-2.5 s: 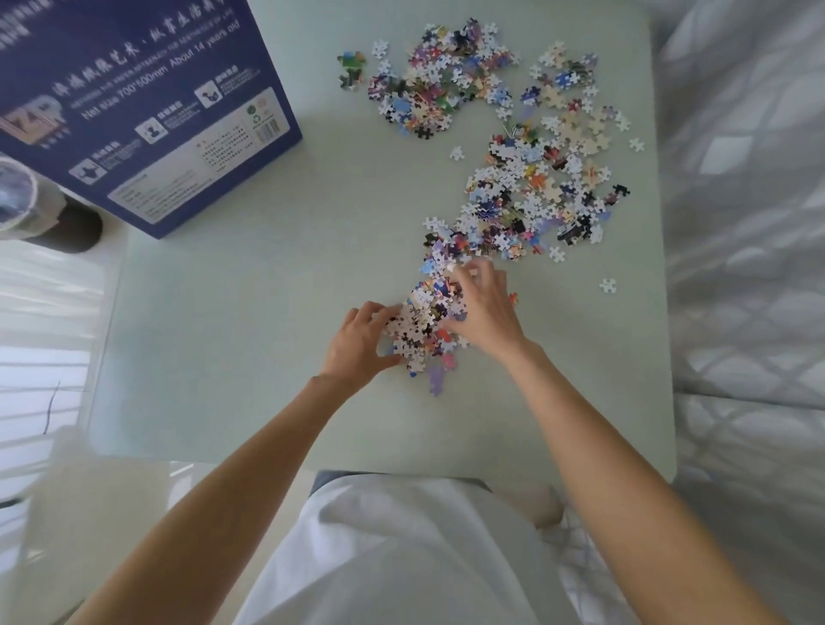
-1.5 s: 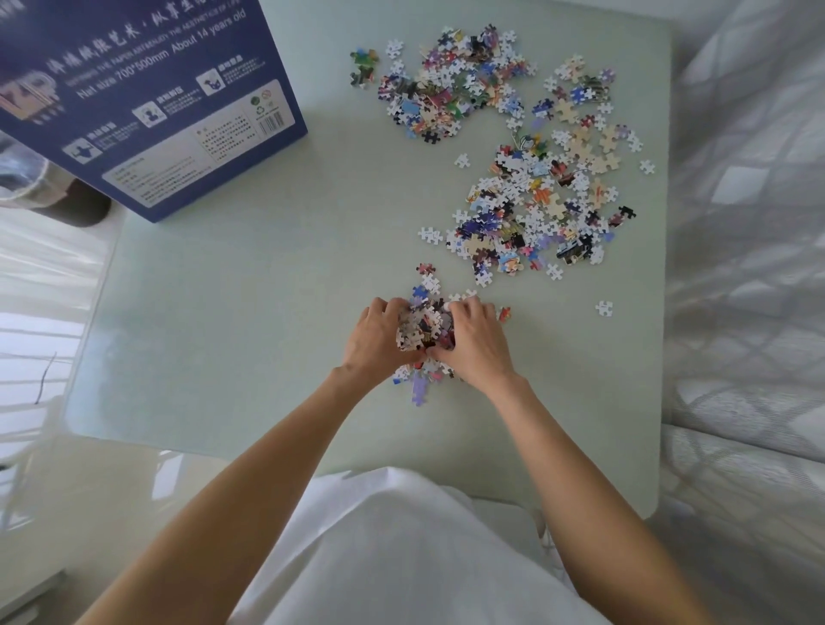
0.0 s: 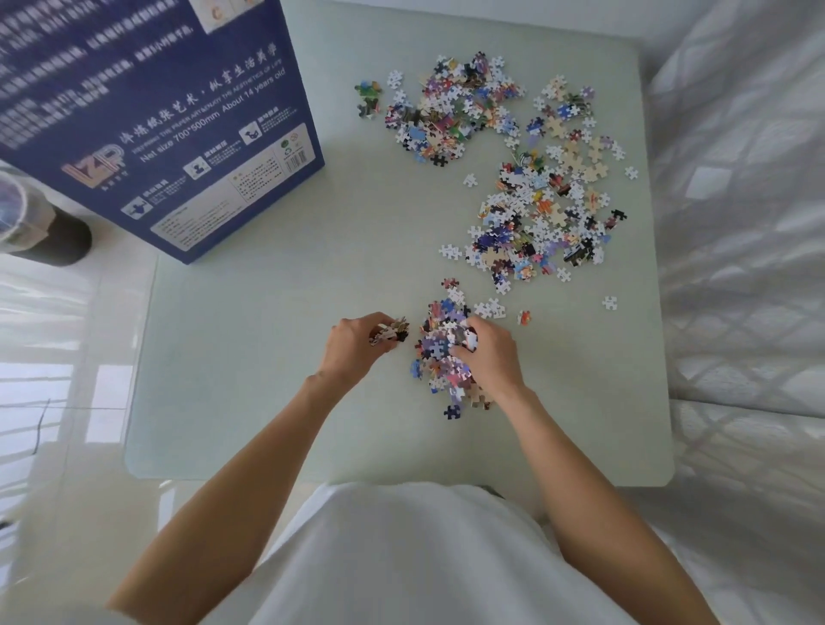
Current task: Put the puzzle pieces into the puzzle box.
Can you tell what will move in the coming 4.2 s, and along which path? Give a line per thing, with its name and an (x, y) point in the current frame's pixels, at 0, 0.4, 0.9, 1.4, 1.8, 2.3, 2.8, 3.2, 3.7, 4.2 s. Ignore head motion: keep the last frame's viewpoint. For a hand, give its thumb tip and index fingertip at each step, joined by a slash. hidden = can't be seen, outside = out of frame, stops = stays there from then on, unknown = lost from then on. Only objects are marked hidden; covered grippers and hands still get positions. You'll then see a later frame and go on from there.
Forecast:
handful of puzzle pieces: (391, 331) (355, 282) outside hidden hidden hidden hidden hidden hidden hidden
handful of puzzle pieces: (463, 338) (454, 280) outside outside hidden hidden hidden hidden hidden hidden
left hand: (395, 340)/(391, 323) (365, 292)/(360, 263) outside outside outside (289, 142)/(307, 134) (436, 373)/(445, 297) (439, 380)/(445, 320) (439, 347)/(447, 302) (461, 352)/(448, 278)
right hand: (451, 344)/(463, 324) (436, 293)/(448, 275) outside outside outside (414, 222)/(407, 203) (462, 400)/(501, 357) (446, 348)/(465, 318) (450, 391)/(461, 313) (495, 334)/(522, 297)

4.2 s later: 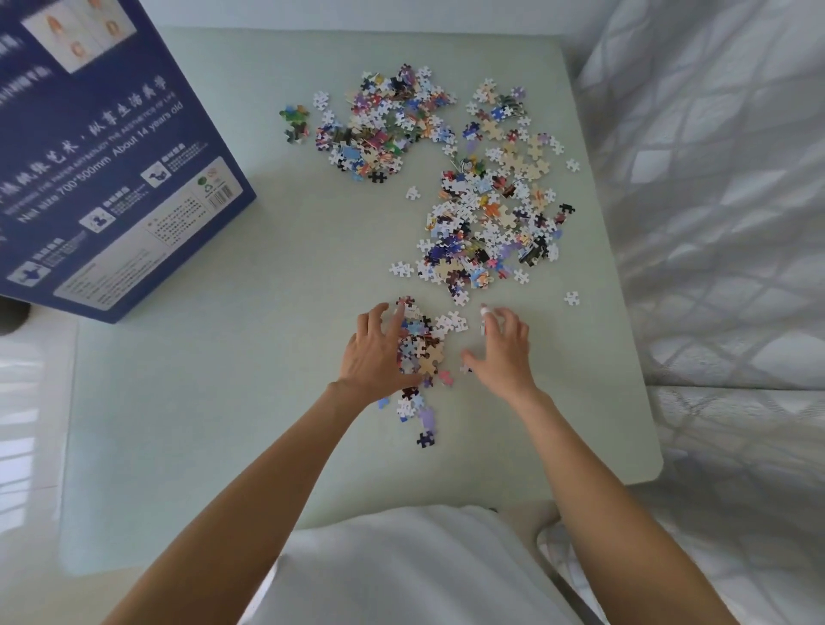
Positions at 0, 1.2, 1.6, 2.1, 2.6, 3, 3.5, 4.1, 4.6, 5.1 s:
handful of puzzle pieces: hidden (387, 363) (385, 367) (361, 368) (281, 317) outside outside hidden hidden hidden
handful of puzzle pieces: hidden (410, 360) (413, 363) (419, 365) (386, 324) outside outside hidden hidden hidden
left hand: (427, 374)/(402, 299) (391, 378)/(388, 343) (391, 378)/(387, 350) (371, 382)/(370, 363) (296, 326)/(296, 303) outside outside outside (112, 39)/(135, 22) (331, 130)/(303, 105)
right hand: (460, 349)/(483, 306) (403, 387)/(410, 342) (403, 382)/(414, 347) (409, 381)/(419, 359) (371, 342)/(382, 313) outside outside outside (252, 63)/(237, 61) (443, 112)/(439, 87)

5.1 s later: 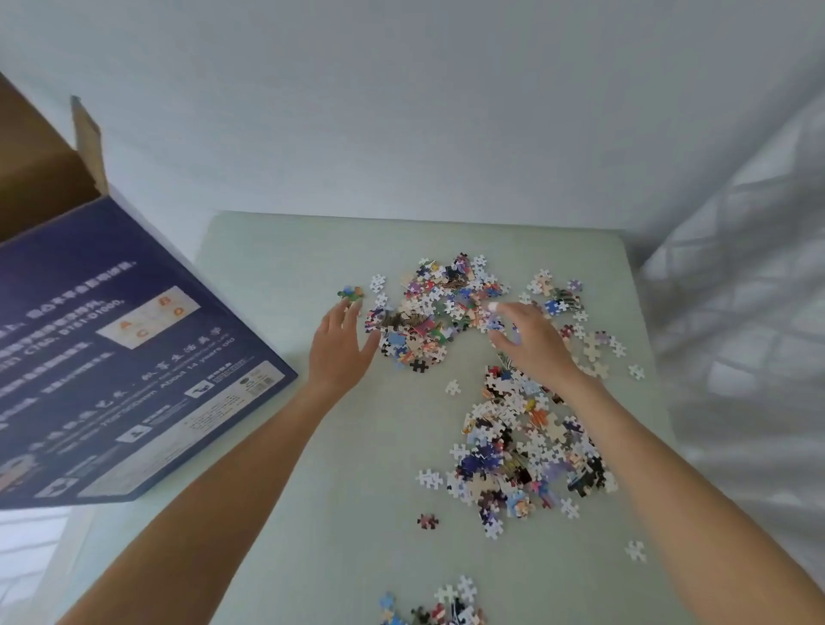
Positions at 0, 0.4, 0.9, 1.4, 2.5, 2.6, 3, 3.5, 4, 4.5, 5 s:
pile of loose puzzle pieces: (509, 412) (503, 392) (502, 419) (513, 463) (519, 454) (521, 465) (496, 571) (474, 608) outside outside outside
handful of puzzle pieces: hidden hidden hidden hidden hidden hidden hidden hidden (367, 553) (364, 552) (346, 558)
handful of puzzle pieces: hidden hidden hidden hidden hidden hidden hidden hidden hidden (429, 565) (410, 543)
left hand: (377, 328)/(356, 300) (390, 292)/(362, 269) (420, 346)/(414, 321) (440, 459)/(444, 444) (567, 358)/(570, 334) (564, 385)/(565, 358) (512, 494)/(514, 458) (424, 515)/(420, 464) (380, 576)/(374, 507) (379, 578)/(370, 527) (363, 567)/(355, 542)
right hand: (489, 328)/(488, 300) (461, 272)/(471, 244) (442, 344)/(430, 323) (477, 461)/(463, 446) (590, 362)/(574, 339) (582, 384)/(567, 363) (527, 506)/(517, 469) (510, 575)/(536, 532) (454, 616)/(475, 559) (420, 590)/(432, 530) (417, 553)/(402, 515)

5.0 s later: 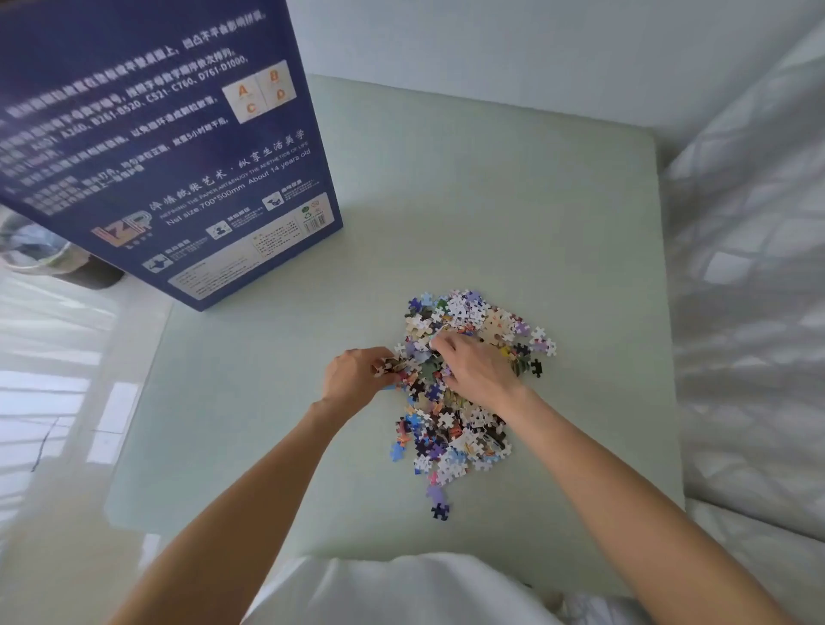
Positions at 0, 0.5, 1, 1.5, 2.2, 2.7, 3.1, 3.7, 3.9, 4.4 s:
handful of puzzle pieces: (387, 366) (368, 353) (334, 311) outside hidden hidden hidden hidden hidden hidden
handful of puzzle pieces: (441, 358) (454, 350) (449, 331) (310, 32) outside hidden hidden hidden hidden hidden
left hand: (401, 371)/(393, 357) (369, 353)/(362, 349) (329, 314)/(327, 308) outside (42, 21)/outside outside outside (422, 18)/outside (427, 39)/outside (396, 258)/(400, 226)
right hand: (446, 365)/(435, 337) (454, 352)/(456, 337) (444, 332)/(448, 329) (311, 5)/(323, 7) outside outside outside (574, 17)/outside (559, 21)/outside (511, 309)/(503, 292)

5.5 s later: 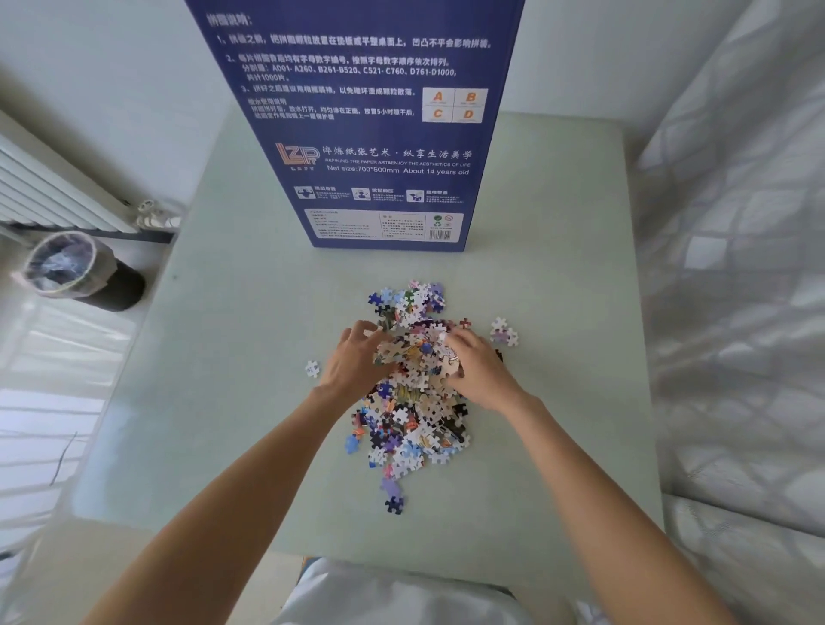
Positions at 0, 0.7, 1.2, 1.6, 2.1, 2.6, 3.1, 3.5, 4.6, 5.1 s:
handful of puzzle pieces: (388, 352) (404, 345) (380, 317) (342, 203) outside hidden hidden hidden hidden hidden
handful of puzzle pieces: (447, 358) (450, 359) (455, 359) (450, 253) outside hidden hidden hidden hidden hidden
handful of puzzle pieces: hidden hidden hidden hidden hidden hidden hidden (398, 354) (394, 356) (364, 343)
handful of puzzle pieces: hidden hidden hidden hidden hidden hidden hidden (459, 357) (435, 358) (449, 360)
left hand: (400, 362)/(395, 334) (409, 348)/(412, 333) (389, 325)/(385, 301) (344, 214)/(336, 191) outside outside (368, 258)/(381, 244) (410, 389)/(402, 318) (401, 355)/(400, 341) (367, 345)/(369, 335)
right hand: (448, 369)/(438, 330) (435, 363)/(452, 341) (442, 368)/(450, 337) (430, 271)/(439, 238) outside outside (457, 302)/(455, 283) (446, 367)/(470, 333) (423, 361)/(439, 347) (442, 365)/(448, 340)

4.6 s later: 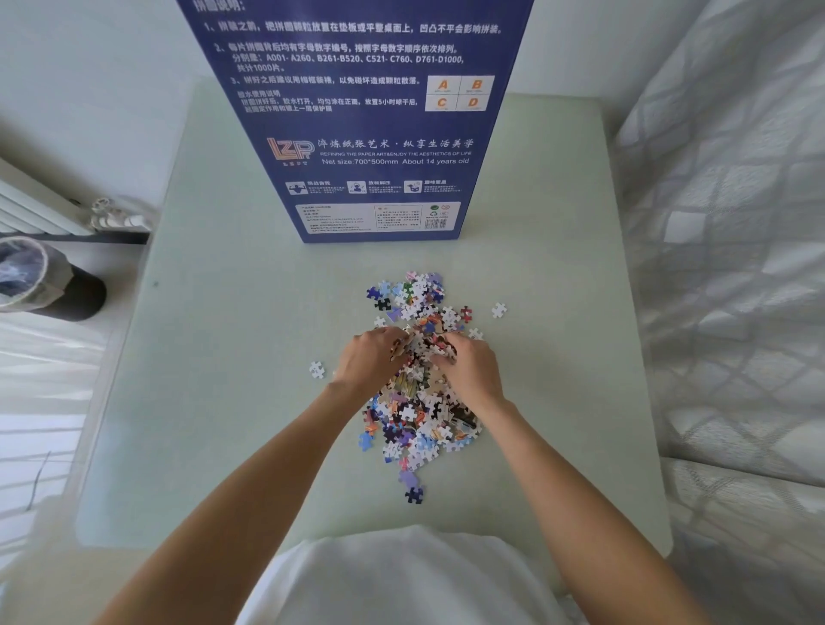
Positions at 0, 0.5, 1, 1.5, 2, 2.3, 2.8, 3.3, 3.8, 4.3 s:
handful of puzzle pieces: (400, 349) (370, 339) (330, 254) outside hidden hidden hidden hidden hidden hidden
handful of puzzle pieces: (441, 348) (456, 350) (481, 88) outside hidden hidden hidden hidden hidden hidden
handful of puzzle pieces: hidden hidden hidden hidden hidden hidden (396, 331) (381, 355) (369, 346) (368, 342)
handful of puzzle pieces: hidden hidden hidden hidden hidden hidden (464, 327) (411, 338) (414, 343) (421, 337)
left hand: (407, 348)/(404, 334) (374, 341)/(375, 331) (330, 263)/(329, 231) outside outside (342, 21)/(355, 23) (410, 354)/(390, 292) (391, 366)/(380, 332) (377, 356)/(365, 342) (375, 347)/(366, 336)
right hand: (430, 352)/(442, 336) (450, 354)/(453, 329) (461, 114)/(464, 80) outside outside (444, 65)/(432, 50) (452, 341)/(476, 307) (403, 362)/(403, 307) (405, 356)/(409, 333) (417, 344)/(419, 329)

